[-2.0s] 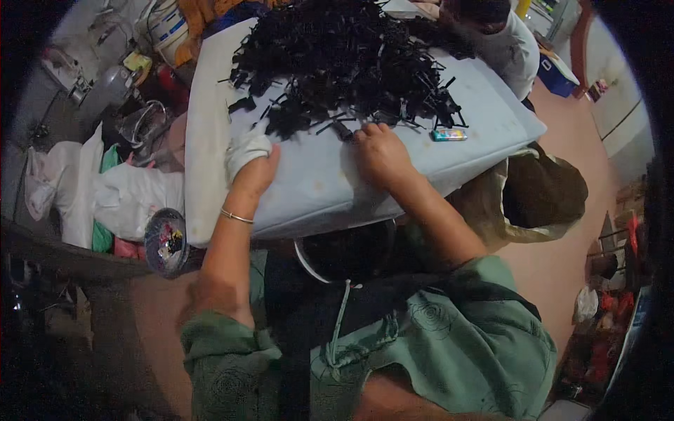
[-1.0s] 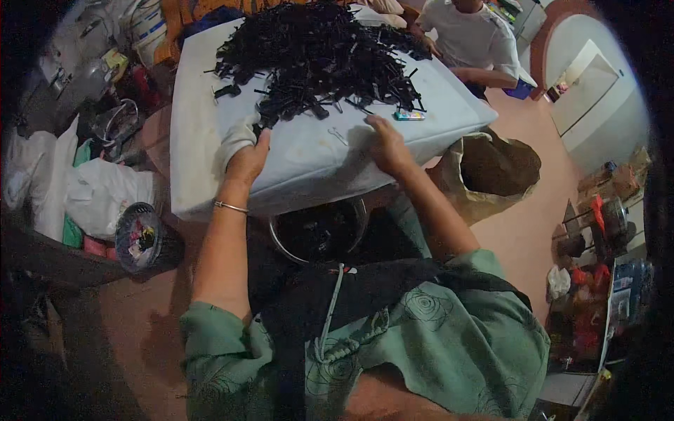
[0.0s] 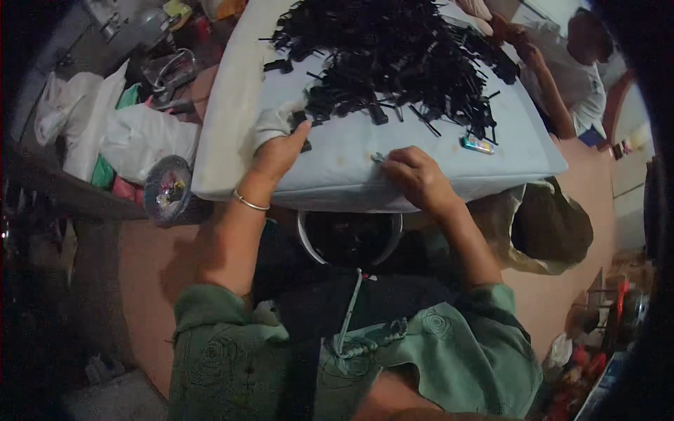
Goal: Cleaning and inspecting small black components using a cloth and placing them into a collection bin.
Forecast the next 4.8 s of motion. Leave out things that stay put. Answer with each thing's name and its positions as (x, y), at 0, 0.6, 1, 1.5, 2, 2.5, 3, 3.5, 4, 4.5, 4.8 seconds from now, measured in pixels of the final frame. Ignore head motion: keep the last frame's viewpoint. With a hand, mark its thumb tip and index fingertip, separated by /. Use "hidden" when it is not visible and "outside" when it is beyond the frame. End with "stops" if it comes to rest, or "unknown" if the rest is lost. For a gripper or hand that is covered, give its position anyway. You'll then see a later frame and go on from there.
white cloth: (274, 124) (272, 132) (274, 143) (276, 138) (320, 99) (280, 104) (304, 136) (331, 160) (314, 156) (322, 168) (300, 146)
small metal tool: (378, 159) (358, 148) (377, 136) hidden hidden hidden hidden hidden hidden hidden (355, 162)
black plastic component: (299, 119) (314, 124) (308, 124) (295, 139) (342, 108) (330, 109) (349, 127) (367, 144) (348, 151) (347, 161) (327, 138)
left hand: (308, 122)/(302, 107) (305, 128)/(299, 105) (303, 145)/(297, 126) (303, 145)/(299, 121) (350, 112)/(340, 95) (317, 113)/(302, 85) (327, 139)/(336, 147) (361, 172)/(364, 153) (349, 163)/(349, 142) (352, 168)/(352, 140) (334, 150)/(328, 131)
right hand: (397, 174)/(389, 164) (370, 153)/(373, 148) (392, 151)/(394, 140) (383, 155)/(384, 137) (366, 145)/(368, 137) (373, 161)/(373, 140) (355, 192)/(361, 173) (366, 152)/(377, 160) (362, 156)/(358, 165) (355, 158)/(354, 172) (362, 169)/(361, 165)

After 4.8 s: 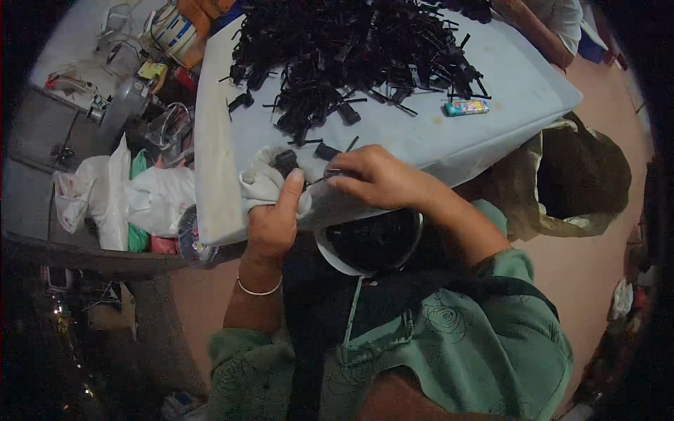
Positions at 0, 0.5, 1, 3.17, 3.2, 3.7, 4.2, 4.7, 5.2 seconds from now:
white cloth: (263, 181) (295, 185) (299, 194) (294, 207) (294, 206) (294, 212) (275, 194) (291, 193) (287, 207)
black plastic component: (286, 163) (319, 174) (318, 182) hidden hidden hidden hidden hidden hidden
black plastic component: (327, 153) (327, 153) (327, 153) (318, 185) (318, 185) (316, 188) (295, 174) (312, 181) (304, 191)
left hand: (295, 173)/(288, 155) (324, 188)/(329, 163) (323, 193)/(327, 171) (321, 196)/(316, 176) (320, 197)/(315, 177) (321, 197)/(312, 175) (307, 189)/(297, 169) (320, 195)/(320, 170) (313, 203)/(314, 182)
right hand: (333, 181)/(334, 175) (324, 176)/(338, 180) (327, 186)/(339, 197) (322, 184)/(333, 197) (321, 184)/(333, 198) (320, 188)/(330, 202) (337, 196)/(337, 189) (330, 182)/(342, 186) (311, 194)/(321, 200)

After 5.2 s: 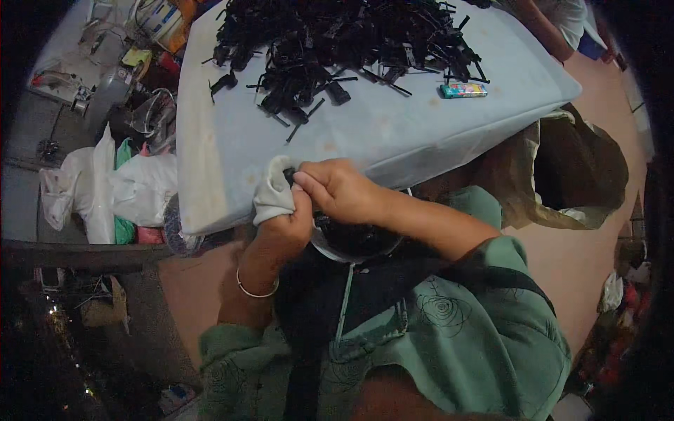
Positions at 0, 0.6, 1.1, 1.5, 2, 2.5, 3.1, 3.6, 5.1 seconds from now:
white cloth: (273, 193) (253, 182) (267, 173) (270, 173) (274, 176) (265, 165) (285, 172) (247, 169) (250, 112)
black plastic component: (297, 116) (296, 117) (297, 154) (301, 150) (303, 153) (285, 148) (305, 160) hidden hidden
left hand: (300, 188)/(301, 166) (287, 167)/(274, 148) (303, 167)/(301, 144) (309, 165)/(303, 145) (315, 165)/(303, 141) (286, 154)/(285, 137) (310, 168)/(310, 146) (291, 172)/(284, 146) (290, 101)/(293, 86)
right hand: (297, 179)/(308, 185) (327, 131)/(325, 120) (305, 146)/(316, 146) (311, 158)/(322, 169) (312, 153)/(319, 167) (330, 168)/(332, 160) (317, 161)/(331, 170) (340, 143)/(354, 147) (355, 124)/(366, 118)

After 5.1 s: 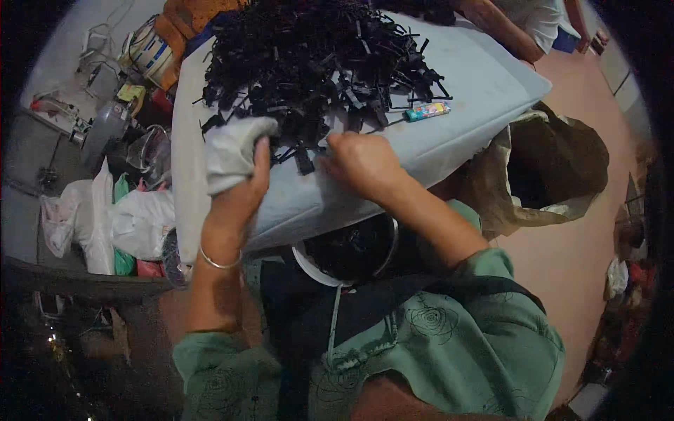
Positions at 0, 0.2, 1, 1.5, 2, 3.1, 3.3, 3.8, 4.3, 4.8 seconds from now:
white cloth: (234, 152) (253, 178) (272, 177) (276, 195) (250, 185) (277, 223) (267, 211) (275, 196) (272, 194) (276, 210)
black plastic component: (304, 161) (312, 161) (307, 156) (300, 176) (269, 169) (302, 201) hidden hidden hidden hidden
black plastic component: hidden hidden hidden (309, 158) (309, 158) (309, 158) (311, 164) (307, 174) (298, 176) (297, 186)
left hand: (267, 140)/(269, 126) (282, 169)/(281, 153) (308, 172)/(307, 156) (304, 183)/(297, 161) (277, 177)/(265, 157) (303, 221)/(298, 197) (299, 202)/(288, 181) (300, 185)/(297, 170) (304, 187)/(297, 167) (301, 198)/(293, 173)
right hand: (330, 156)/(339, 149) (334, 145)/(338, 142) (312, 157)/(325, 167) (303, 171)/(310, 187) (311, 183)/(315, 179) (306, 191)/(322, 193) (330, 158)/(344, 153) (309, 181)/(324, 180) (311, 188)/(320, 196) (303, 187)/(308, 205)

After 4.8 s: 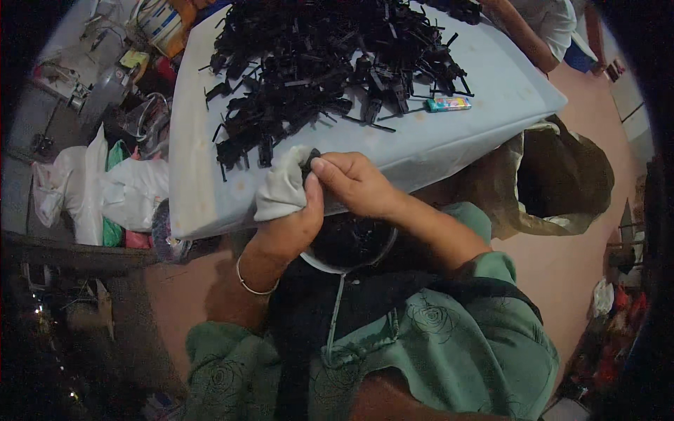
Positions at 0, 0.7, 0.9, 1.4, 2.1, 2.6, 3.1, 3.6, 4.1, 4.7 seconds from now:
white cloth: (282, 186) (284, 173) (288, 174) (288, 196) (282, 166) (292, 181) (276, 180) (286, 174) (293, 185) (277, 183)
black plastic component: (310, 163) (308, 162) (311, 163) (316, 177) hidden hidden hidden hidden hidden hidden
black plastic component: (371, 112) (371, 112) (371, 112) (371, 112) (315, 149) (323, 161) (303, 161) (312, 163) (315, 171) (301, 173)
black plastic component: hidden hidden hidden hidden (403, 110) (403, 110) (403, 110) (403, 110) (403, 110) (338, 137)
left hand: (310, 176)/(305, 148) (313, 172)/(314, 146) (314, 175)/(310, 150) (317, 188)/(312, 166) (306, 154)/(307, 139) (327, 173)/(322, 153) (311, 170)/(301, 147) (316, 175)/(317, 153) (316, 182)/(317, 157) (308, 184)/(312, 157)
right hand: (315, 165)/(317, 184) (324, 166)/(331, 173) (320, 170)/(326, 181) (337, 163)/(350, 165) (329, 182)/(342, 170) (328, 166)/(337, 177) (320, 169)/(329, 177) (326, 170)/(334, 176) (328, 170)/(338, 180) (349, 146)/(360, 142)

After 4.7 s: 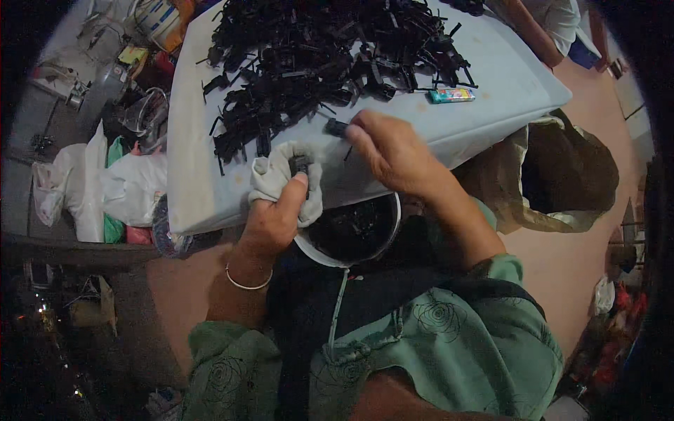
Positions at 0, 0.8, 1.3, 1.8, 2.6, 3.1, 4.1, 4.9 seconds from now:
white cloth: (275, 177) (282, 194) (285, 175) (296, 233) (331, 235) (244, 235) (256, 236) (266, 271)
black plastic component: (337, 128) (333, 126) hidden hidden hidden (316, 259) (309, 257) (300, 263)
left hand: (306, 177)/(311, 149) (315, 190)/(308, 160) (316, 167)/(307, 148) (313, 239)/(318, 227) (344, 239)/(346, 234) (260, 231)/(269, 220) (283, 260)/(285, 233) (301, 271)/(290, 253)
right hand: (349, 138)/(360, 134) (327, 151)/(342, 154) (330, 164)/(336, 156) (360, 124)/(373, 138) (373, 138)/(386, 150) (309, 278)/(303, 258) (300, 264)/(304, 246) (309, 261)/(318, 263)

